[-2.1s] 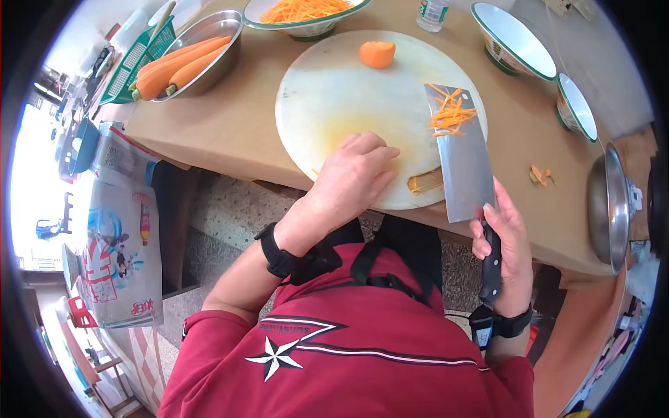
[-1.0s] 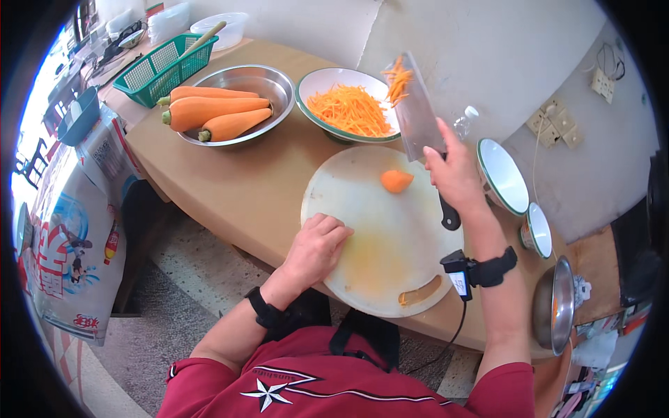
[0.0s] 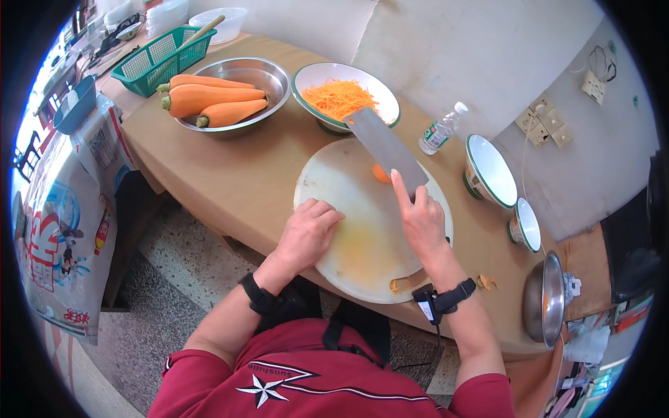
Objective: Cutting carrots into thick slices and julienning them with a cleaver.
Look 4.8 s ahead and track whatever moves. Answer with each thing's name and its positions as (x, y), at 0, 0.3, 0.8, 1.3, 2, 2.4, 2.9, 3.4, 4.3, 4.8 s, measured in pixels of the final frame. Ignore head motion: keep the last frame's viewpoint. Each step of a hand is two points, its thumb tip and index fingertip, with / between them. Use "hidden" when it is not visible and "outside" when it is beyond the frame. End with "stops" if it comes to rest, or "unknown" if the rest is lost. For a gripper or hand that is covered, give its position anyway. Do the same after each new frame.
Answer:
steel cleaver with black handle: (393, 159) (404, 173) (420, 130) (447, 196) (438, 246) (432, 255) (403, 264) (385, 269) (376, 277) (372, 275)
peeled carrot chunk: (380, 173) (380, 173) (380, 173) (380, 173) (382, 169) (360, 259) (368, 254) (367, 251) stops
left hand: (335, 223)/(341, 218) (336, 221)/(341, 217) (335, 223)/(341, 219) (333, 221)/(339, 216) (377, 179)/(382, 161) (348, 265)/(370, 260) (361, 271)/(374, 257) (355, 268)/(373, 258) (343, 274)/(361, 266) (340, 280)/(362, 268)
right hand: (414, 204)/(396, 173) (432, 224)/(415, 192) (435, 168)/(434, 132) (453, 233)/(462, 202) (448, 270)/(445, 250) (440, 288)/(444, 261) (432, 319)/(434, 285) (425, 326)/(422, 292) (425, 328)/(423, 294) (421, 332)/(419, 304)

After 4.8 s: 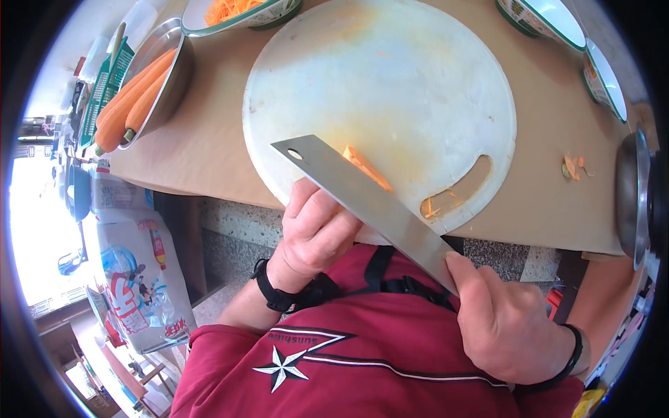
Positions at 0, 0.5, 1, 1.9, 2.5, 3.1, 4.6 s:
steel cleaver with black handle: (378, 211) (371, 208) (353, 182) (367, 139) (377, 179) (383, 182) (377, 154)
left hand: (348, 217)/(364, 200) (350, 224)/(364, 201) (352, 209)/(366, 193) (371, 196)/(373, 184) (369, 194)/(370, 188) (369, 196)/(370, 191) (362, 191)/(363, 187)
right hand: (468, 295)/(461, 255) (458, 295)/(450, 251) (448, 281)/(433, 237) (434, 209)/(430, 186) (468, 277)/(455, 243) (470, 278)/(458, 244) (462, 239)/(469, 233)

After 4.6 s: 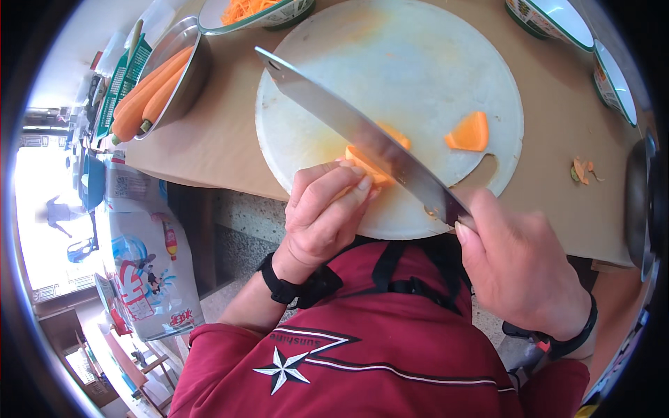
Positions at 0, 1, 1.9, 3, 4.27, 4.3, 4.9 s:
steel cleaver with black handle: (382, 148) (370, 160) (342, 135) (385, 153) (358, 134) (358, 134) (338, 129)
peeled carrot chunk: (366, 170) (364, 170) (363, 164) (369, 166) (368, 165) (368, 165) (354, 159)
left hand: (369, 187)/(369, 182) (368, 189)/(366, 182) (369, 183)/(368, 181) (372, 184)/(372, 178) (373, 182)/(373, 177) (373, 183)/(374, 177) (361, 177)/(360, 171)
right hand: (463, 235)/(470, 229) (463, 254)/(450, 224) (408, 202)/(410, 182) (466, 245)/(464, 222) (424, 210)/(426, 181) (423, 210)/(425, 183) (408, 197)/(408, 171)

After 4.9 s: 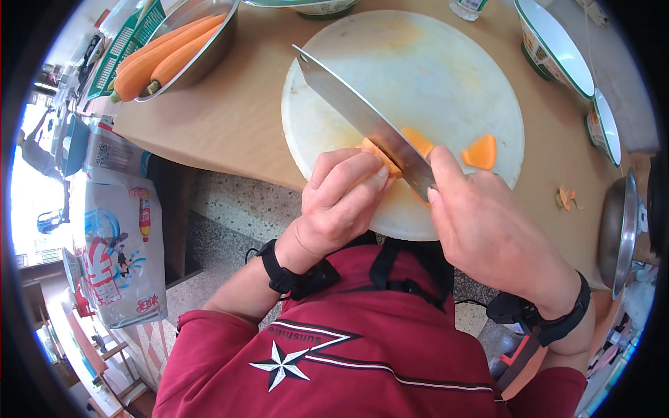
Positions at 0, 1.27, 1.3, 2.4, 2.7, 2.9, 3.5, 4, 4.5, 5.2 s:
steel cleaver with black handle: (376, 127) (389, 140) (388, 139) (368, 125) (396, 129) (395, 139) (384, 136) (377, 132) (378, 133) (370, 115)
right hand: (433, 200)/(435, 177) (453, 225)/(455, 205) (452, 225)/(454, 205) (425, 186)/(431, 173) (457, 215)/(460, 193) (454, 226)/(458, 202) (446, 229)/(447, 205) (433, 212)/(431, 179) (437, 216)/(435, 183) (416, 164)/(426, 155)

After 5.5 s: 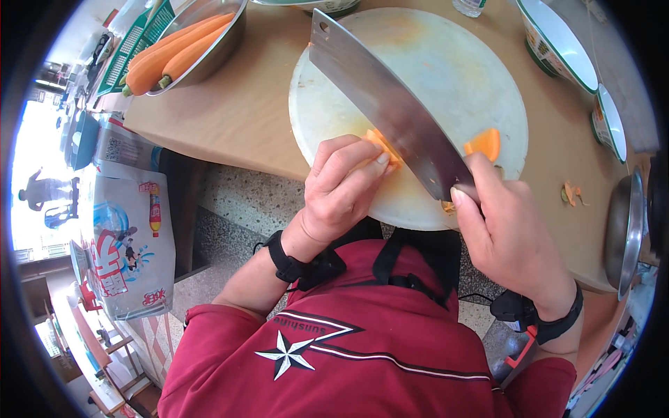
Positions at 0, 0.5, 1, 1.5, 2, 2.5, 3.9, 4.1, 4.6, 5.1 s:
steel cleaver with black handle: (400, 117) (407, 129) (399, 128) (391, 126) (378, 119) (371, 114) (412, 125) (409, 133) (406, 139) (402, 140)
right hand: (459, 198)/(465, 182) (460, 211)/(464, 189) (452, 210)/(455, 191) (444, 210)/(447, 182) (438, 189)/(437, 166) (426, 172)/(431, 156) (466, 196)/(471, 184) (466, 217)/(467, 195) (458, 220)/(460, 203) (455, 222)/(458, 203)

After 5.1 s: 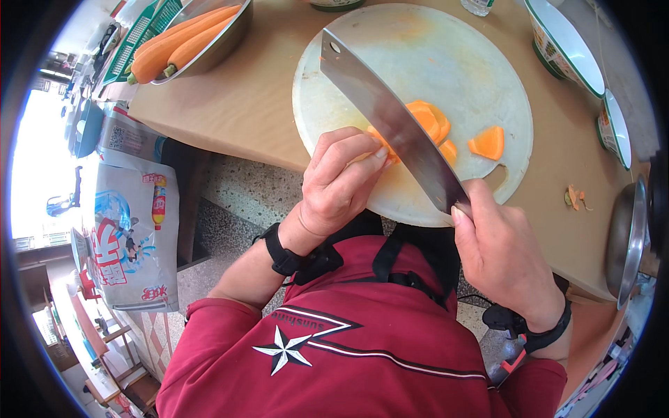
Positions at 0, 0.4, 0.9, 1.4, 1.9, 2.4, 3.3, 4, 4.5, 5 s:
steel cleaver with black handle: (403, 133) (396, 123) (389, 115) (372, 112) (358, 107) (412, 89) (527, 143) (533, 144) stops
peeled carrot chunk: (384, 148) (383, 146) (382, 146) (382, 143) (383, 142) (388, 154) (415, 122) (408, 73) (403, 53) (387, 34)
flat carrot slice: (447, 153) (447, 153) (447, 153) (447, 153) (447, 153) (447, 153) (447, 153) (436, 89) (428, 87) (431, 71)
left hand: (382, 162)/(382, 153) (381, 157)/(381, 154) (382, 155)/(380, 152) (381, 155)/(380, 154) (384, 161)/(385, 152) (383, 160)/(383, 151) (406, 127)/(416, 84) (414, 96)/(434, 68) (407, 74)/(423, 63) (425, 85)/(432, 65)
right hand: (456, 218)/(459, 199) (449, 207)/(453, 185) (445, 185)/(447, 163) (427, 162)/(434, 145) (401, 159)/(411, 150) (445, 137)/(446, 134) (532, 174)/(524, 164) (535, 176)/(525, 163) unknown

